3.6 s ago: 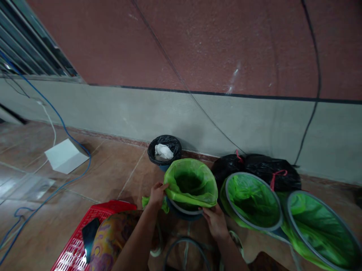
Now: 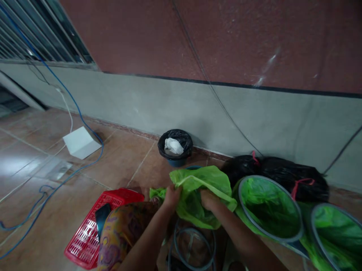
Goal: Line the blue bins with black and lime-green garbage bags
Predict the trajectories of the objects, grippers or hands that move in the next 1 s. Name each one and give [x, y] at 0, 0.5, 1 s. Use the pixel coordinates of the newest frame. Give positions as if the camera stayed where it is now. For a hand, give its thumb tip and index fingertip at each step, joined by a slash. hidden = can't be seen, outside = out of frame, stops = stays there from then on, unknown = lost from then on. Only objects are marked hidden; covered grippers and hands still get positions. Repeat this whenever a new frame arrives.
lime-green garbage bag: [201, 194] [209, 195] [202, 193]
left hand: [184, 189]/[184, 189] [195, 184]/[191, 185] [179, 181]/[180, 175]

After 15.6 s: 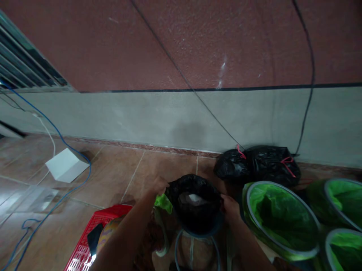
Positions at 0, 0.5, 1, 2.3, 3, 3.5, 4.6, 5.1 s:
black garbage bag with red drawstring: [194, 199] [196, 197] [198, 197] [198, 206] [195, 205] [196, 206] [197, 205] [198, 208]
left hand: [171, 184]/[166, 184] [171, 167]/[170, 168] [168, 163]/[168, 159] [203, 172]/[202, 180] [199, 174]/[200, 175] [200, 185]/[204, 187] [181, 179]/[182, 186] unknown
right hand: [222, 193]/[222, 196] [233, 183]/[230, 186] [227, 175]/[224, 176] [199, 167]/[195, 166] [200, 181]/[198, 176] [201, 180]/[200, 177] [219, 186]/[216, 191] [191, 180]/[190, 186]

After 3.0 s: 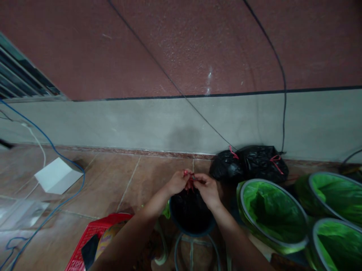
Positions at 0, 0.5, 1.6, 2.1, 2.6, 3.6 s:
left hand: [193, 176]/[194, 177] [194, 186]/[198, 188] [177, 182]/[178, 189] unknown
right hand: [195, 182]/[193, 178] [196, 181]/[195, 179] [213, 187]/[211, 192] [186, 182]/[186, 188] [194, 182]/[192, 181] [193, 186]/[188, 186]

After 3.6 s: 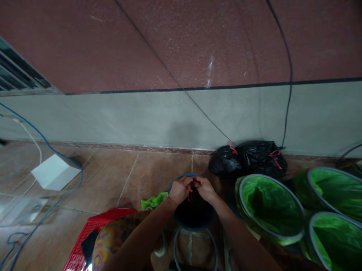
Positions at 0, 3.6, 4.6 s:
black garbage bag with red drawstring: [193, 203] [240, 160] [249, 162]
lime-green garbage bag: [154, 201] [151, 196] [195, 164]
left hand: [189, 184]/[194, 183] [164, 189]/[165, 192] [169, 157]/[175, 155]
right hand: [191, 182]/[186, 182] [243, 155]/[243, 152] [210, 151]/[208, 152]

